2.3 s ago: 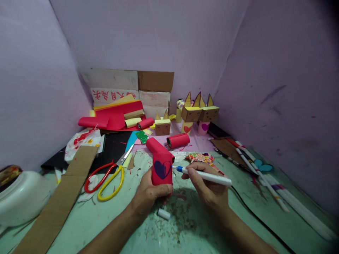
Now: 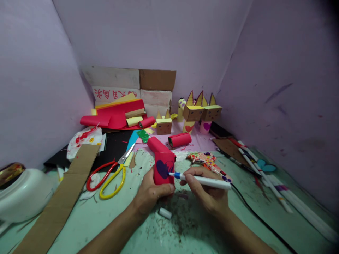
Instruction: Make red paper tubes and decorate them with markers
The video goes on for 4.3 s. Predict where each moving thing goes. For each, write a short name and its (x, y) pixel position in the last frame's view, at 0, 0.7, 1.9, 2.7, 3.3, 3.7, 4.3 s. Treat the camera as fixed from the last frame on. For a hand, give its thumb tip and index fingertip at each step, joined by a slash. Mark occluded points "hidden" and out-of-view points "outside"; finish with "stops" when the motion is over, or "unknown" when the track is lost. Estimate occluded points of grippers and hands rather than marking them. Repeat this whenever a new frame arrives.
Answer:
white marker with blue tip: (201, 181) (205, 176) (206, 176) (206, 177) (207, 176) (204, 179) (204, 177)
right hand: (186, 175)/(183, 179) (189, 169)/(187, 174) (191, 168)/(188, 172) (190, 169)/(186, 175) (191, 168)/(187, 170) (189, 171)/(186, 178) (189, 170)/(186, 175)

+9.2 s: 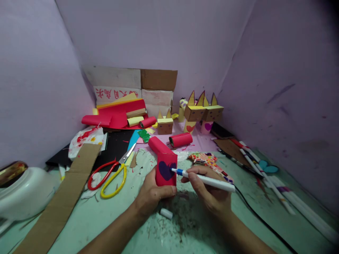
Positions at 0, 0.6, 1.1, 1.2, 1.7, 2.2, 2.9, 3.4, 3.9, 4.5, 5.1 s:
white marker with blue tip: (204, 180) (209, 177) (208, 177) (208, 177) (206, 179) (205, 180) (206, 179) (206, 179) (212, 177) (205, 178) (208, 176)
right hand: (188, 173)/(185, 177) (193, 169)/(189, 173) (192, 169)/(188, 173) (192, 170)/(188, 173) (189, 172)/(185, 176) (189, 172)/(185, 176) (190, 171)/(186, 175) (189, 173)/(186, 177) (194, 168)/(191, 174) stops

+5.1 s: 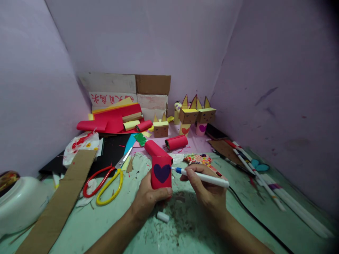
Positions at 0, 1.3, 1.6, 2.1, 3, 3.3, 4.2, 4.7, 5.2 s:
white marker with blue tip: (201, 177) (198, 182) (198, 184) (199, 183) (197, 184) (198, 185) (199, 184) (203, 179) (201, 180)
right hand: (187, 171)/(184, 177) (183, 177)/(181, 183) (181, 178)/(179, 184) (184, 177)/(181, 185) (181, 180)/(179, 184) (182, 180)/(180, 187) (184, 178)/(182, 186) (188, 172)/(186, 179) (187, 173)/(184, 181)

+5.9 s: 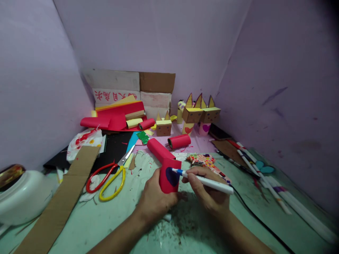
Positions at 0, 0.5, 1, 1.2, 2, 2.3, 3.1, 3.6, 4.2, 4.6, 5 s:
red paper tube with heart: (170, 176) (170, 176) (169, 176) (167, 175) (162, 176) (165, 178) stops
white marker with blue tip: (204, 181) (205, 180) (203, 181) (208, 181) (210, 173) (207, 175) (204, 177) (205, 177) (204, 177) (206, 176) (209, 176)
left hand: (180, 194)/(172, 175) (178, 194)/(172, 175) (180, 193)/(171, 175) (179, 192)/(171, 176) (167, 188)/(167, 179) (168, 191)/(170, 181) (169, 191)/(169, 180) stops
right hand: (188, 174)/(185, 176) (189, 173)/(186, 177) (188, 175)/(185, 179) (194, 171)/(191, 178) (203, 166)/(191, 169) (196, 169)/(190, 174) (191, 172)/(186, 176) (192, 171)/(187, 176) (191, 171)/(187, 176) (193, 170)/(190, 172) (196, 170)/(191, 177)

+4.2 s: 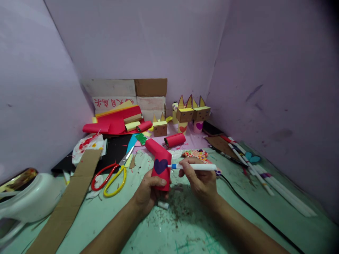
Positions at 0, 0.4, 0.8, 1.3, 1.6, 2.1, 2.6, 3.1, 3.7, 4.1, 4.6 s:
red paper tube with heart: (161, 172) (161, 173) (161, 172) (162, 173) (163, 173) (162, 172) (161, 164) (162, 166) (160, 165) (169, 170) (171, 174)
white marker with blue tip: (193, 167) (194, 165) (197, 165) (195, 166) (192, 167) (192, 169) (181, 166) (181, 167) (189, 161) (186, 162) (190, 159)
left hand: (166, 182)/(167, 173) (166, 183)/(165, 173) (166, 182)/(166, 172) (168, 185)/(167, 175) (171, 185)/(169, 173) (172, 182)/(168, 171) (170, 174)/(162, 158) (170, 178)/(163, 161) (168, 178)/(161, 162) (175, 184)/(168, 163) (167, 189)/(170, 163)
right hand: (182, 163)/(179, 167) (184, 161)/(181, 163) (186, 161)/(182, 168) (184, 162)/(181, 165) (181, 164)/(178, 168) (183, 165)/(179, 170) (169, 173)/(171, 158) (169, 177)/(173, 159) (175, 166)/(180, 154) (175, 179)/(178, 154) (180, 167)/(182, 151)

